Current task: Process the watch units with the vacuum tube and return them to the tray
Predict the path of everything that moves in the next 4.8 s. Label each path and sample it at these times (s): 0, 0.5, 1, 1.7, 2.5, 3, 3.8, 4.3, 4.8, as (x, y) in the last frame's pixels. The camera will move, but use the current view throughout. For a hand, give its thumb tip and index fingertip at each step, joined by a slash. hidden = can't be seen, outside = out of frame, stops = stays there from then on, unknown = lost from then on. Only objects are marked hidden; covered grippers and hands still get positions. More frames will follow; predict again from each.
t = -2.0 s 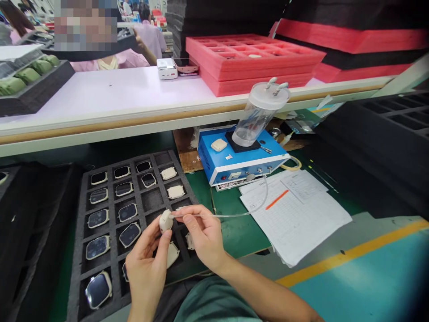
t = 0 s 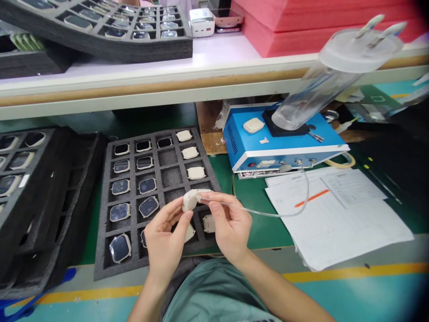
clear vacuum tube: (276, 216) (274, 213) (276, 210) (281, 208) (280, 211) (282, 208) (283, 210) (280, 220) (286, 215)
cream smartwatch unit: (190, 199) (191, 198) (192, 196) (195, 196) (193, 198) (196, 196) (195, 198) (175, 205) (175, 195)
cream smartwatch unit: (164, 142) (164, 142) (164, 142) (164, 142) (164, 142) (164, 142) (164, 142) (164, 142) (166, 151)
left hand: (192, 210)/(185, 199) (192, 209)/(185, 198) (192, 208)/(184, 197) (192, 207)/(182, 195) (191, 209)/(184, 197) (191, 207)/(181, 195) (192, 208)/(184, 196) (168, 196)/(177, 187) (179, 139)/(183, 133)

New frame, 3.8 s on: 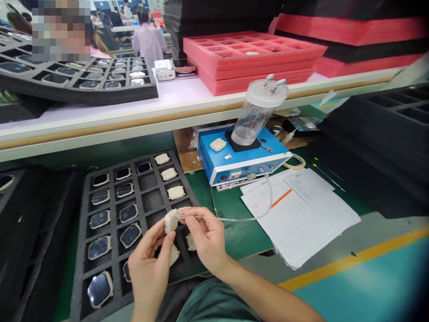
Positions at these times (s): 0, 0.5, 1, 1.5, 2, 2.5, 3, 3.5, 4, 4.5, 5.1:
clear vacuum tube: (248, 219) (246, 229) (248, 224) (253, 230) (243, 227) (241, 226) (240, 225) (242, 220) stops
cream smartwatch unit: (171, 221) (160, 229) (157, 222) stops
cream smartwatch unit: (143, 167) (143, 167) (146, 177) (149, 188) (171, 225) stops
left hand: (174, 231)/(167, 220) (152, 222)/(161, 211) (160, 164)/(164, 158) (155, 188)/(157, 184) (176, 229)/(174, 221) stops
right hand: (188, 216)/(182, 215) (188, 223)/(184, 222) (190, 222)/(184, 222) (197, 218)/(191, 217) (189, 225)/(181, 225) (189, 224)/(181, 225) (189, 224)/(182, 224) (188, 221)/(181, 220) stops

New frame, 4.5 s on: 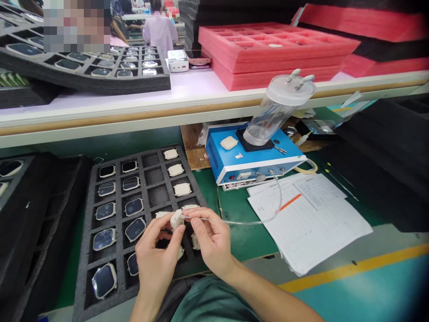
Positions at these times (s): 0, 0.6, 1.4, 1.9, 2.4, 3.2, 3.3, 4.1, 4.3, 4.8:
clear vacuum tube: (255, 223) (255, 221) (255, 222) (256, 222) (252, 234) (254, 235) (254, 231) (250, 228) (249, 228) (255, 222)
cream smartwatch unit: (177, 219) (177, 219) (177, 219) (178, 218) (157, 201) (159, 196) stops
cream smartwatch unit: (133, 265) (133, 265) (133, 265) (133, 265) (133, 265) (176, 226) (176, 224) stops
left hand: (181, 225)/(178, 215) (182, 224)/(177, 215) (181, 225)/(178, 215) (182, 226)/(178, 216) (150, 198)/(160, 193) (175, 231)/(171, 219) (179, 230)/(173, 218) (178, 232)/(173, 220) (178, 232)/(174, 220) (178, 229)/(171, 217)
right hand: (194, 218)/(186, 218) (194, 217)/(186, 217) (193, 218)/(186, 217) (194, 217)/(187, 217) (197, 222)/(191, 222) (196, 226)/(189, 225) (195, 226)/(187, 226) (193, 224)/(186, 226) (193, 225)/(186, 225) (192, 220)/(185, 221)

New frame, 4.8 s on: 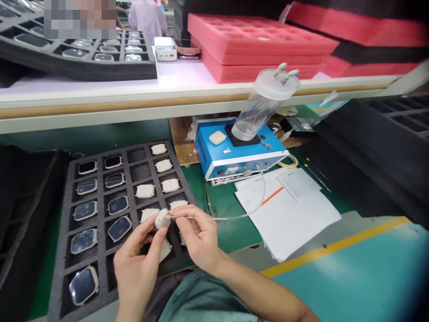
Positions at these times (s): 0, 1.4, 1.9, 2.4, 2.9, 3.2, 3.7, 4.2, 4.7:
clear vacuum tube: (240, 216) (242, 218) (240, 217) (247, 225) (239, 226) stops
cream smartwatch unit: (163, 219) (163, 220) (162, 221) (151, 194) (140, 172) stops
cream smartwatch unit: (120, 228) (120, 228) (120, 228) (120, 228) (120, 228) (134, 226) (161, 223) stops
left hand: (164, 227)/(157, 216) (165, 228)/(159, 216) (164, 227)/(158, 215) (148, 195)/(153, 185) (125, 202)/(133, 191) (118, 241)/(133, 220) (158, 226)/(149, 213) (167, 229)/(159, 219) (166, 230)/(159, 219)
right hand: (179, 218)/(171, 218) (179, 218)/(171, 219) (179, 218)/(170, 219) (188, 217)/(180, 218) (179, 224)/(173, 225) (179, 224)/(174, 225) (182, 222)/(173, 222) stops

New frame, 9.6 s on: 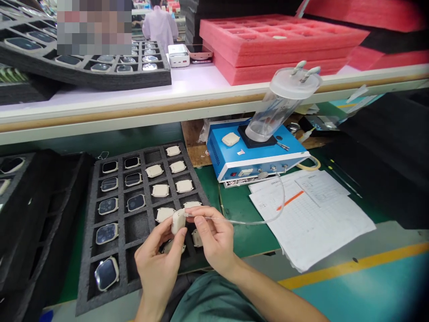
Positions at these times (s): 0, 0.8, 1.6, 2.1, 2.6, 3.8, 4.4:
clear vacuum tube: (258, 223) (259, 221) (260, 220) (258, 222) (260, 218) (262, 221) (259, 236)
cream smartwatch unit: (178, 221) (178, 220) (178, 220) (178, 221) (177, 218) (150, 157) (154, 164)
left hand: (183, 227)/(175, 216) (182, 227)/(174, 215) (182, 226)/(174, 216) (183, 228)/(175, 216) (182, 225)/(172, 215) (159, 172)/(157, 159) (143, 191)/(148, 179)
right hand: (198, 217)/(189, 215) (197, 215)/(189, 214) (196, 215)/(188, 214) (197, 215)/(189, 214) (196, 214)/(187, 212) (195, 219)/(186, 220) (192, 228)/(187, 225)

